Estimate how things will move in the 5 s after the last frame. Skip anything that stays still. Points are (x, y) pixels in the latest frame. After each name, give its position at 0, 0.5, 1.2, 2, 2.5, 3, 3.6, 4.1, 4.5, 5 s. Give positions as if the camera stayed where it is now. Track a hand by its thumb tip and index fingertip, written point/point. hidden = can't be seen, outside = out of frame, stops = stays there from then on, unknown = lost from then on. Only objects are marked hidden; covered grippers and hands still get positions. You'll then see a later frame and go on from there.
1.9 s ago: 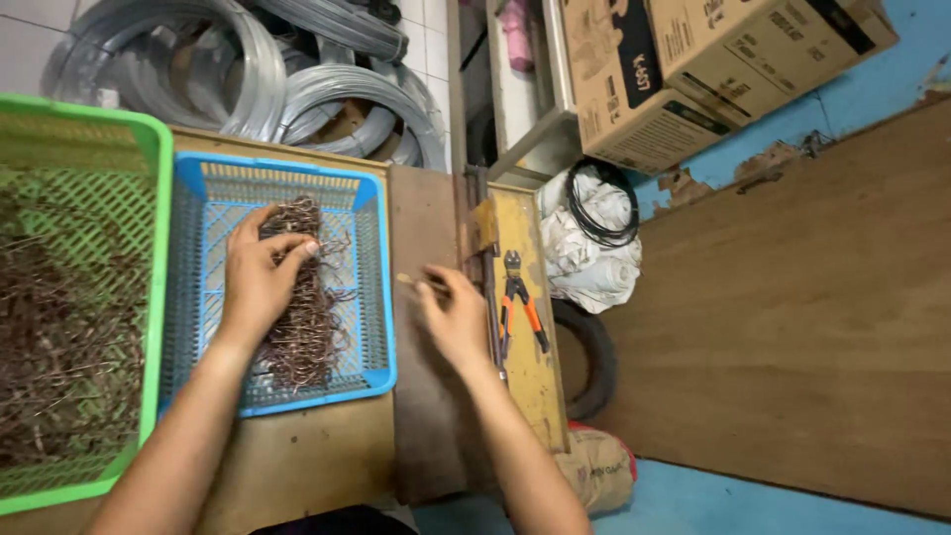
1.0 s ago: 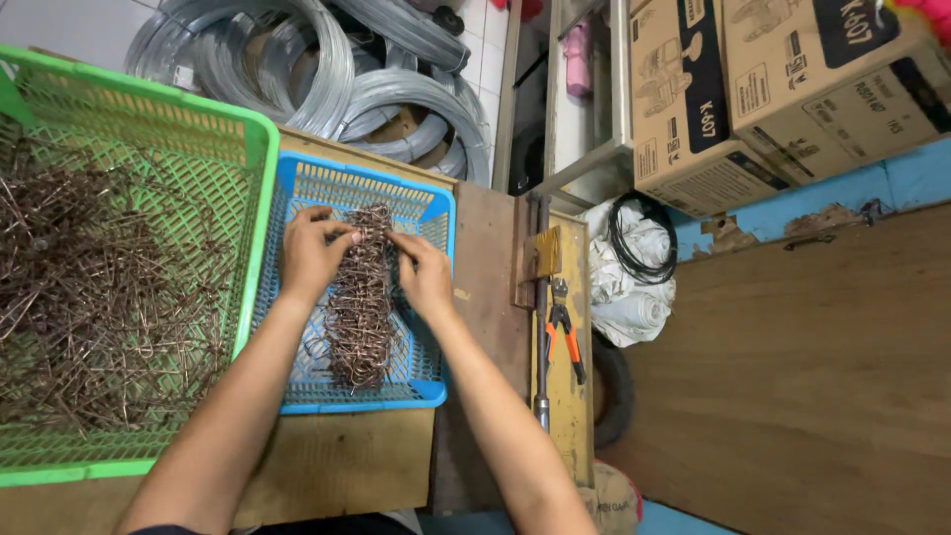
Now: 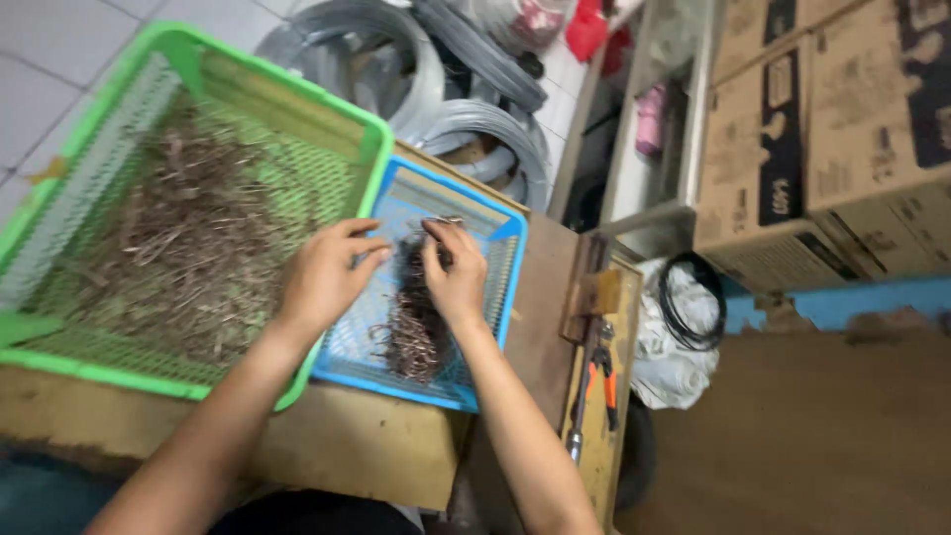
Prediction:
long metal bender lever: (582, 394) (582, 394) (582, 394) (582, 394) (582, 394) (580, 410) (620, 415) (617, 414) (608, 412) (589, 410)
small copper wire piece: hidden hidden (250, 235) (469, 291) (554, 297) (571, 298) (570, 302) (570, 305) (580, 309) (586, 309)
left hand: (385, 253)/(391, 246) (229, 273)/(222, 247) (201, 242)/(202, 237) (455, 290)/(460, 286) (538, 298)/(537, 294) (557, 293)/(554, 290) (559, 292)/(550, 280) (561, 303)/(552, 297) (581, 304)/(576, 302) (588, 306)/(588, 303)
right hand: (429, 240)/(421, 221) (250, 250)/(248, 221) (290, 225)/(300, 228) (500, 284)/(497, 294) (571, 382)/(597, 378) (570, 426)/(579, 433) (615, 430)/(626, 436) (611, 431)/(623, 438) (602, 434)/(613, 439) (577, 431)/(591, 437)

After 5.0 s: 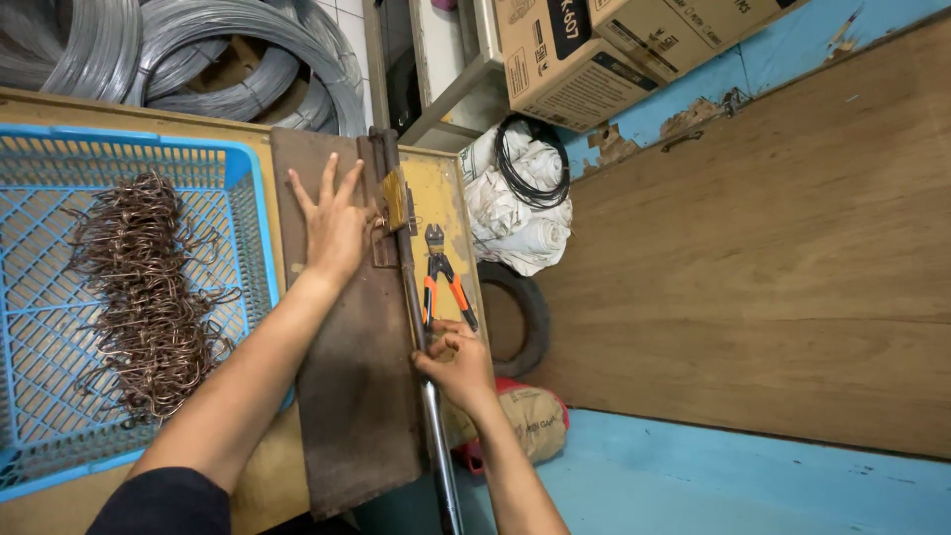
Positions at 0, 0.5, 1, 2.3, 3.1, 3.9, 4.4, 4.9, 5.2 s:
long metal bender lever: (419, 331) (421, 332) (419, 325) (416, 317) (415, 320) (416, 322) (448, 307) (445, 310) (423, 321)
small copper wire piece: (382, 223) (384, 223) (385, 220) (386, 219) (384, 220) (383, 224) (384, 236) (394, 269) (370, 276)
left hand: (382, 218)/(382, 215) (380, 214)/(382, 210) (382, 218)/(383, 212) (384, 216)/(389, 223) (385, 221)/(387, 214) (383, 224)/(382, 214) (383, 230)/(385, 212) (386, 268)/(384, 268) (355, 284)/(352, 278)
right hand: (413, 358)/(431, 357) (441, 296)/(395, 327) (427, 292)/(398, 352) (409, 293)/(399, 339) (408, 294)/(397, 338) (406, 328)/(424, 331) (433, 300)/(452, 308) (432, 308)/(450, 313) (413, 326)/(427, 329)

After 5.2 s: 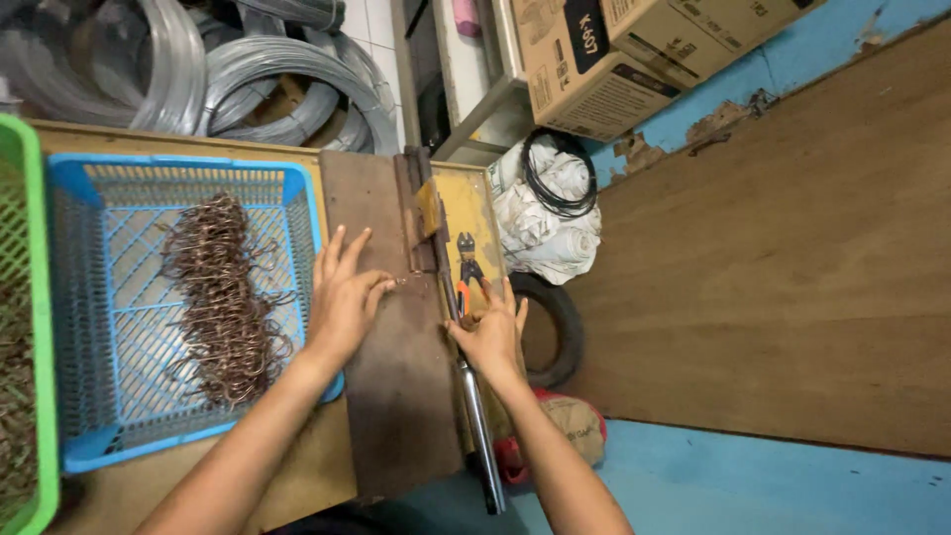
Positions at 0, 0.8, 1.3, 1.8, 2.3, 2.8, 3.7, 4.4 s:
small copper wire piece: (407, 278) (238, 321) (234, 330) (232, 332) hidden hidden hidden hidden
left hand: (394, 284)/(391, 280) (217, 331)/(215, 324) (209, 339)/(211, 329) (211, 337)/(208, 328) (195, 335)/(193, 324) outside outside outside
right hand: (447, 326)/(460, 329) (265, 329)/(262, 308) (261, 330)/(252, 324) (264, 338)/(246, 333) (264, 331)/(243, 323) outside outside outside

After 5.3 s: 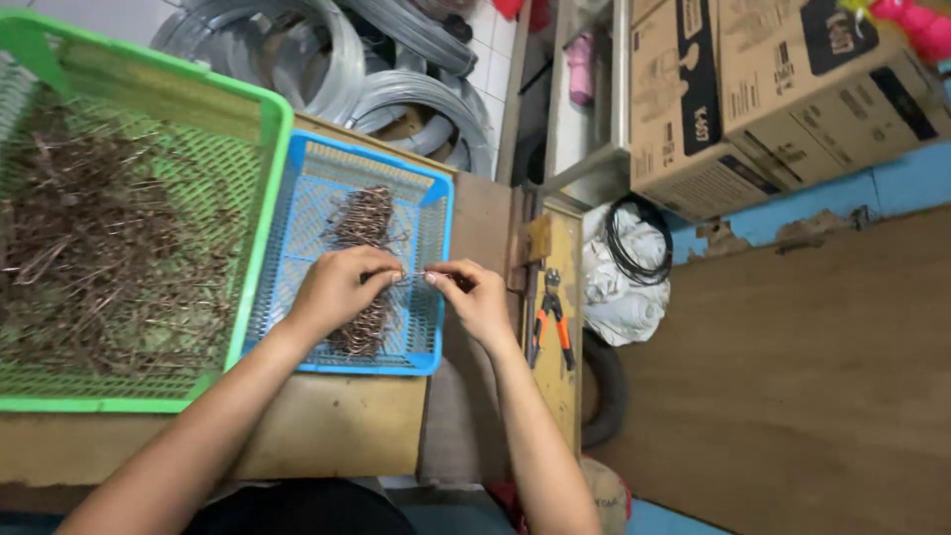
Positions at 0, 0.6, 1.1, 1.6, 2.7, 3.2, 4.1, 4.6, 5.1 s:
long metal bender lever: (528, 330) (528, 330) (529, 348) (561, 344) (543, 345) (543, 347) (543, 335) stops
small copper wire piece: (413, 275) (500, 277) (508, 255) (511, 259) (526, 259) (525, 259) (530, 259) (528, 259) (523, 261)
left hand: (394, 277)/(403, 272) (477, 278)/(480, 273) (489, 253)/(492, 249) (495, 252)/(492, 247) (521, 252)/(530, 250) (526, 258)/(529, 252) (526, 248)/(526, 250) (521, 244)/(524, 245) (521, 260)/(523, 257)
right hand: (429, 280)/(429, 267) (525, 303)/(543, 297) (524, 371)/(534, 375) (559, 365)/(567, 368) (562, 330)/(521, 344) (550, 324)/(515, 367) (542, 322)/(516, 365) (531, 333)/(508, 376) (536, 329)/(512, 375)

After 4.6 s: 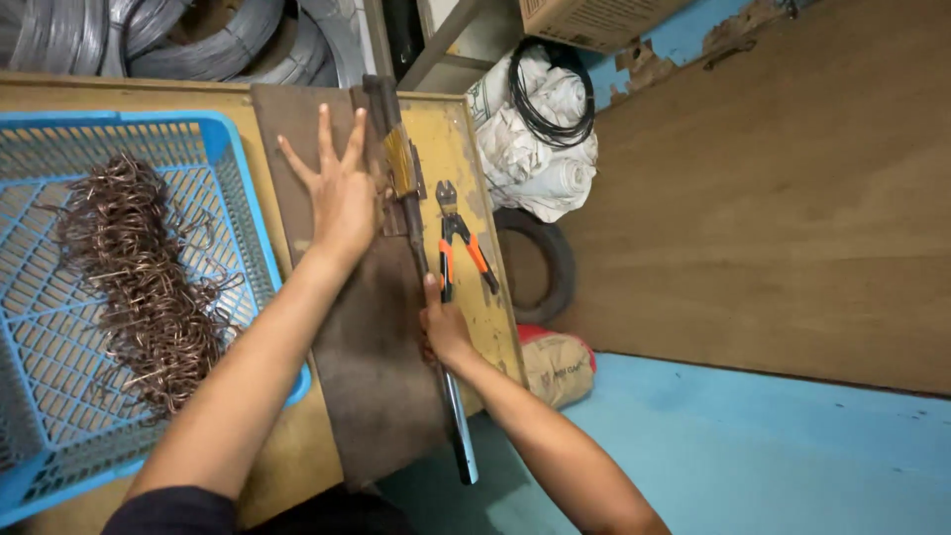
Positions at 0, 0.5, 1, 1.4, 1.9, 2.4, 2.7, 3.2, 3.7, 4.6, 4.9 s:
long metal bender lever: (428, 288) (431, 289) (432, 290) (431, 291) (430, 298) (456, 299) (456, 295) (428, 297) stops
small copper wire piece: (389, 193) (389, 193) (390, 192) (389, 194) (386, 194) (404, 204) (406, 242) (330, 271) (254, 369) (152, 304) hidden
left hand: (371, 177)/(379, 175) (386, 192)/(387, 188) (381, 197)/(384, 181) (376, 185)/(380, 182) (388, 196)/(384, 188) (391, 206)/(392, 199) (390, 251)/(388, 241) (309, 278)/(309, 271) (237, 374)/(239, 361) (136, 316)/(135, 302) (103, 363)/(108, 333)
right hand: (427, 280)/(417, 334) (427, 281)/(418, 337) (427, 278)/(420, 336) (426, 278)/(421, 339) (424, 322)/(445, 326) (449, 313)/(470, 314) (450, 312)/(470, 312) (424, 317)/(444, 320) (277, 382)/(253, 363) (176, 317)/(158, 307) (150, 324)/(141, 300)

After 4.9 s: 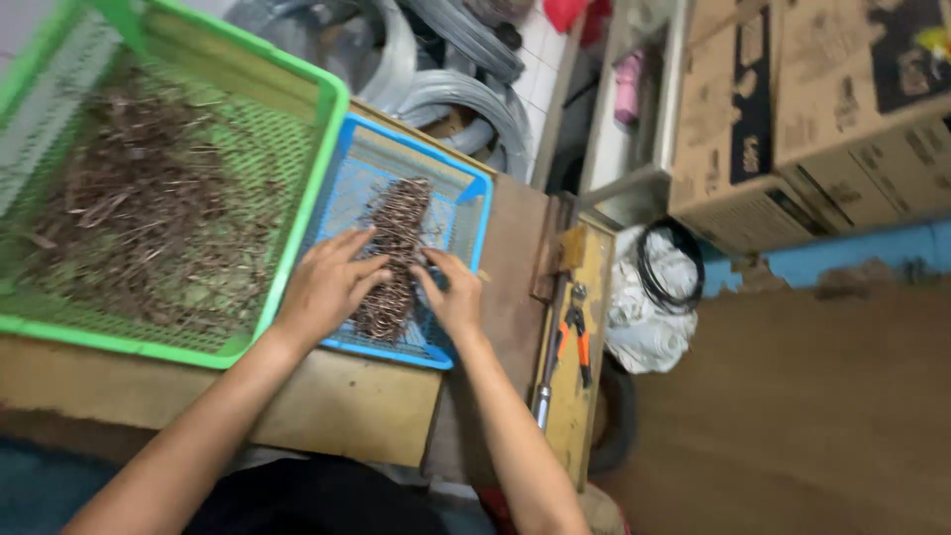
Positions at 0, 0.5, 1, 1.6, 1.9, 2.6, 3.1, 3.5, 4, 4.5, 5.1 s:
long metal bender lever: (553, 352) (553, 352) (553, 352) (553, 352) (553, 352) (553, 352) (550, 352) (544, 359) (575, 358) (571, 359) (558, 362)
small copper wire piece: hidden hidden hidden (151, 239) (280, 245) (475, 272) (549, 264) (540, 265) (535, 261) (550, 266) (558, 268)
left hand: (385, 275)/(392, 261) (157, 270)/(158, 258) (133, 244)/(143, 270) (103, 233)/(119, 219) (253, 252)/(261, 239) (458, 268)/(465, 265) (527, 260)/(530, 255) (525, 259)/(524, 254) (521, 260)/(516, 253) (542, 253)/(537, 252) (550, 262)/(554, 269)
right hand: (413, 268)/(420, 252) (210, 264)/(211, 251) (186, 265)/(177, 271) (181, 255)/(177, 246) (297, 242)/(295, 244) (489, 277)/(486, 279) (547, 369)/(556, 376) (538, 384)/(547, 387) (572, 383)/(581, 386) (566, 386)/(574, 385) (554, 385)/(562, 386)

